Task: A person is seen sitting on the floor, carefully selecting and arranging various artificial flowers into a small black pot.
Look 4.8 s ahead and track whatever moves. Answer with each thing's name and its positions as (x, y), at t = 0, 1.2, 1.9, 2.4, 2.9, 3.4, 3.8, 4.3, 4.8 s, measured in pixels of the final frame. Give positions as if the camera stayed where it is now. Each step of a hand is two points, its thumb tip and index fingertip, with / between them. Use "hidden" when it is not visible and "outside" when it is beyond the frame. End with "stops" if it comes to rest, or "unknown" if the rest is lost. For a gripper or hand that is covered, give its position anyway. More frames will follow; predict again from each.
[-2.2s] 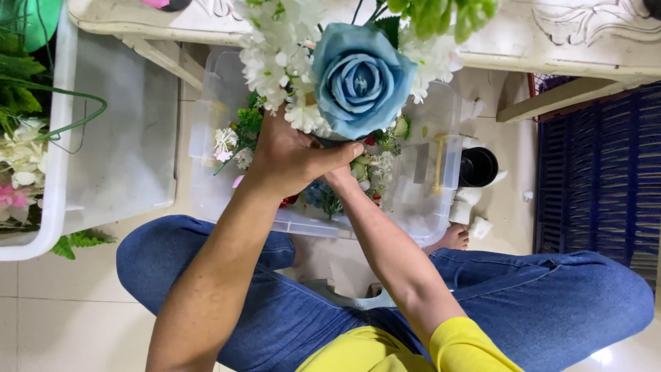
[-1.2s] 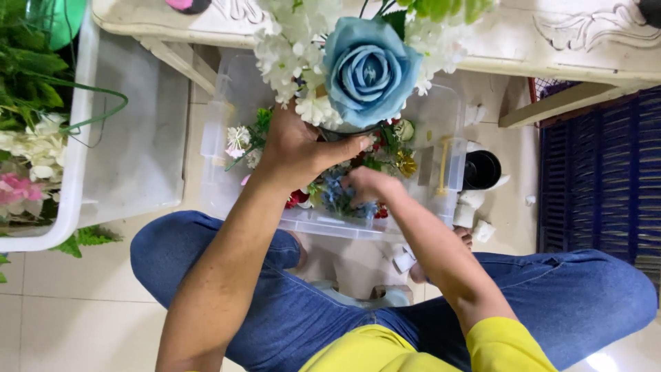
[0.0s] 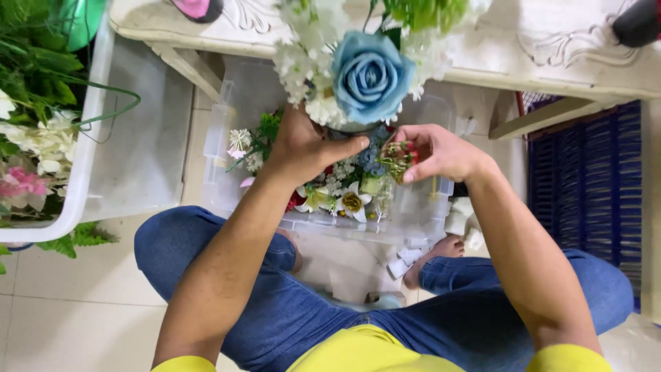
black pot with blue rose, white flowers and greenery: (359, 79) (386, 87) (389, 87) (382, 83) (332, 69) (324, 77) (336, 65) (387, 87) (394, 89)
sprig of small red roses: (399, 158) (435, 173) (422, 149) (447, 155) (381, 184) (326, 201) (325, 152) (414, 152) (421, 164)
left hand: (369, 137)/(363, 90) (397, 164)/(390, 120) (392, 166)/(392, 131) (387, 164)/(368, 101) (362, 125)/(340, 74) (359, 129)/(329, 75) (364, 133)/(342, 80) (406, 174)/(392, 121) (394, 169)/(386, 125)
right hand: (404, 182)/(398, 155) (438, 187)/(433, 184) (401, 171)/(415, 153) (455, 161)/(516, 123) (418, 169)/(398, 152) (375, 183)/(366, 179) (381, 162)/(392, 139) (401, 164)/(421, 164) (413, 148)/(411, 160)

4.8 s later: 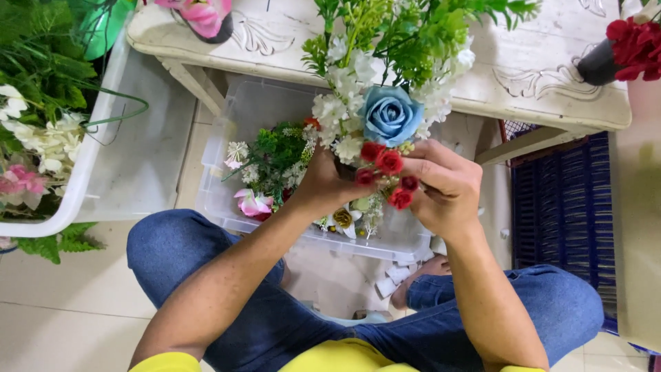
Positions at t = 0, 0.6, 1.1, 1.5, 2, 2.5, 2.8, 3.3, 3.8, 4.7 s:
sprig of small red roses: (386, 173) (381, 159) (376, 160) (374, 158) (378, 159) (381, 153) (384, 149) (382, 150) (382, 148) (386, 155)
left hand: (378, 184)/(372, 143) (377, 175)/(358, 116) (376, 188)/(358, 120) (380, 187)/(366, 131) (380, 182)/(361, 124) (377, 182)/(360, 123) (381, 178)/(358, 114) (377, 179)/(352, 110) (372, 162)/(356, 113) (376, 166)/(344, 107)
right hand: (394, 165)/(391, 175) (382, 170)/(380, 171) (377, 176)/(388, 183) (371, 183)/(399, 199) (376, 175)/(390, 184) (381, 160)/(390, 156) (386, 156)/(396, 138) (382, 161)/(398, 140) (404, 153)/(401, 135) (391, 157)/(391, 148)

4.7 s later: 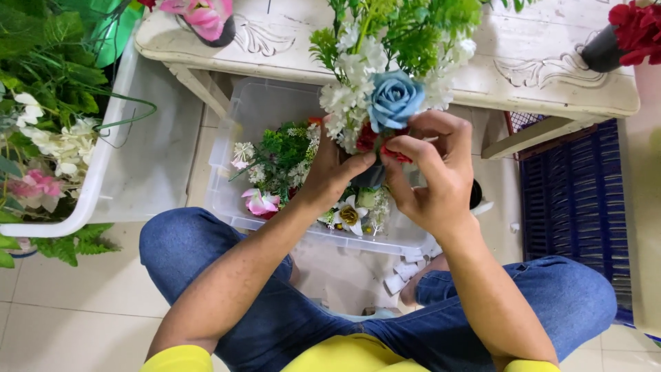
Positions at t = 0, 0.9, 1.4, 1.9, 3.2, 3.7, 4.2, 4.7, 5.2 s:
black pot with blue rose, white flowers and greenery: (384, 101) (384, 98) (382, 99) (381, 96) (375, 91) (367, 76) (411, 89) (423, 95) (430, 87)
sprig of small red roses: (383, 145) (391, 142) (390, 141) (381, 132) (379, 128) (381, 109) hidden hidden hidden
left hand: (376, 157)/(343, 102) (380, 170)/(355, 106) (378, 169)/(354, 106) (378, 161)/(347, 97) (377, 164)/(346, 96) (378, 154)/(337, 95) (384, 176)/(363, 134) (386, 171)/(362, 154) (391, 171)/(366, 141)
right hand: (388, 146)/(388, 137) (379, 150)/(405, 134) (390, 142)/(398, 127) (390, 145)/(396, 121) (401, 155)/(417, 170) (366, 183)/(387, 116) (368, 179)/(398, 123) (410, 175)/(407, 122) (403, 168)/(415, 114)

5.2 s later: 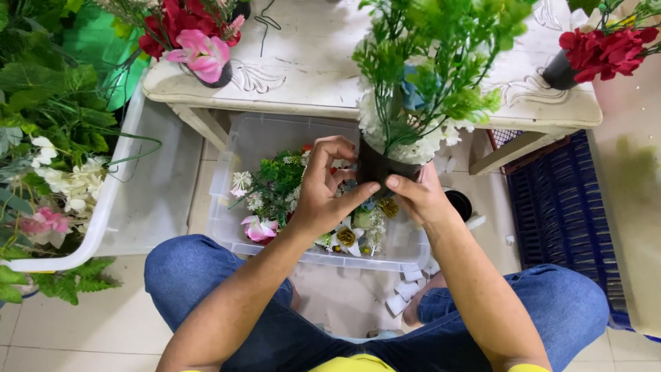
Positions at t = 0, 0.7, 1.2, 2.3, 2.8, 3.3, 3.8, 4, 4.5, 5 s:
black pot with blue rose, white flowers and greenery: (405, 109) (417, 93) (433, 96) (426, 99) (425, 99) (415, 98) (410, 99) (406, 101) (411, 102) (413, 103)
sprig of small red roses: hidden hidden (383, 101) (418, 120) (412, 122) (401, 122) (398, 122) (399, 126) (405, 125) (407, 126)
left hand: (376, 183)/(352, 158) (405, 155)/(386, 129) (423, 169)/(380, 128) (394, 149)/(381, 135) (414, 165)/(418, 140) (406, 166)/(411, 128) (404, 168)/(406, 131) (402, 169)/(406, 137) (387, 148)/(376, 131) (382, 146)/(378, 140)
right hand: (389, 181)/(395, 132) (419, 153)/(424, 113) (407, 166)/(427, 114) (408, 158)/(412, 121) (403, 160)/(406, 128) (393, 159)/(403, 124) (390, 160)/(397, 127) (391, 162)/(397, 133) (396, 161)/(404, 127) (399, 163)/(406, 126)

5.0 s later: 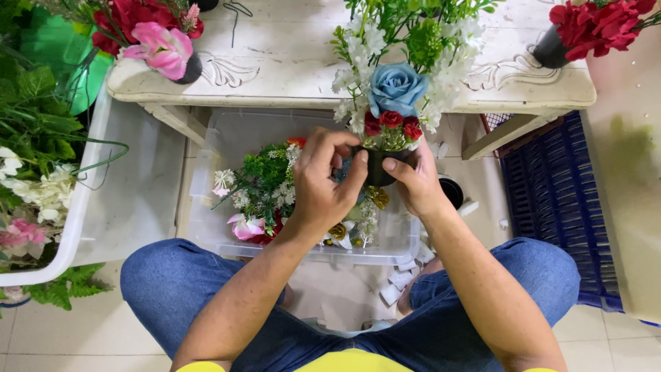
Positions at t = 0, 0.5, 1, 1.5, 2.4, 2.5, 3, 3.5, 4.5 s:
black pot with blue rose, white flowers and greenery: (397, 99) (398, 100) (394, 106) (394, 106) (391, 107) (390, 108) (374, 106) (377, 104) (372, 106)
sprig of small red roses: (391, 124) (397, 126) (395, 135) (396, 132) (388, 136) (387, 138) (376, 138) (378, 134) (365, 131)
left hand: (364, 150)/(361, 142) (347, 138)/(332, 116) (355, 141)/(347, 140) (355, 142)/(341, 138) (365, 149)/(358, 147) (344, 140)/(342, 141) (386, 170)/(355, 116) (369, 163)/(355, 125) (370, 143)/(325, 119)
right hand: (385, 163)/(391, 123) (388, 166)/(391, 118) (382, 173)/(385, 132) (385, 171)/(387, 127) (378, 174)/(384, 134) (375, 174)/(387, 127) (373, 174)/(381, 130) (366, 173)/(381, 125) (359, 174)/(383, 122)

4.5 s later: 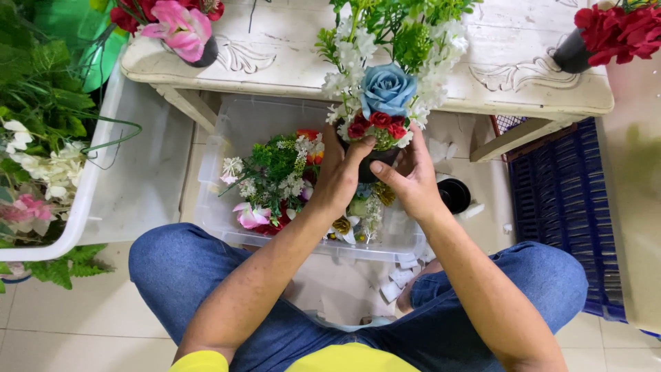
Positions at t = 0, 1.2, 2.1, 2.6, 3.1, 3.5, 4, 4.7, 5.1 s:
black pot with blue rose, white flowers and greenery: (386, 99) (384, 101) (385, 100) (380, 101) (388, 97) (378, 95) (375, 91) (415, 99) (419, 102)
sprig of small red roses: (378, 125) (381, 130) (385, 129) (379, 130) (387, 127) (374, 131) (373, 123) (439, 131) (463, 125)
left hand: (383, 137)/(338, 111) (377, 152)/(359, 112) (372, 147)/(359, 112) (385, 139)/(338, 107) (371, 155)/(362, 119) (393, 161)/(364, 115) (395, 154)/(342, 104) (392, 179)/(370, 125) (401, 182)/(376, 121)
right hand: (369, 167)/(397, 117) (363, 171)/(387, 121) (367, 169)/(389, 123) (364, 170)/(388, 124) (372, 167)/(393, 118) (374, 175)/(400, 113) (384, 175)/(408, 103) (378, 189)/(403, 126) (385, 185)/(405, 130)

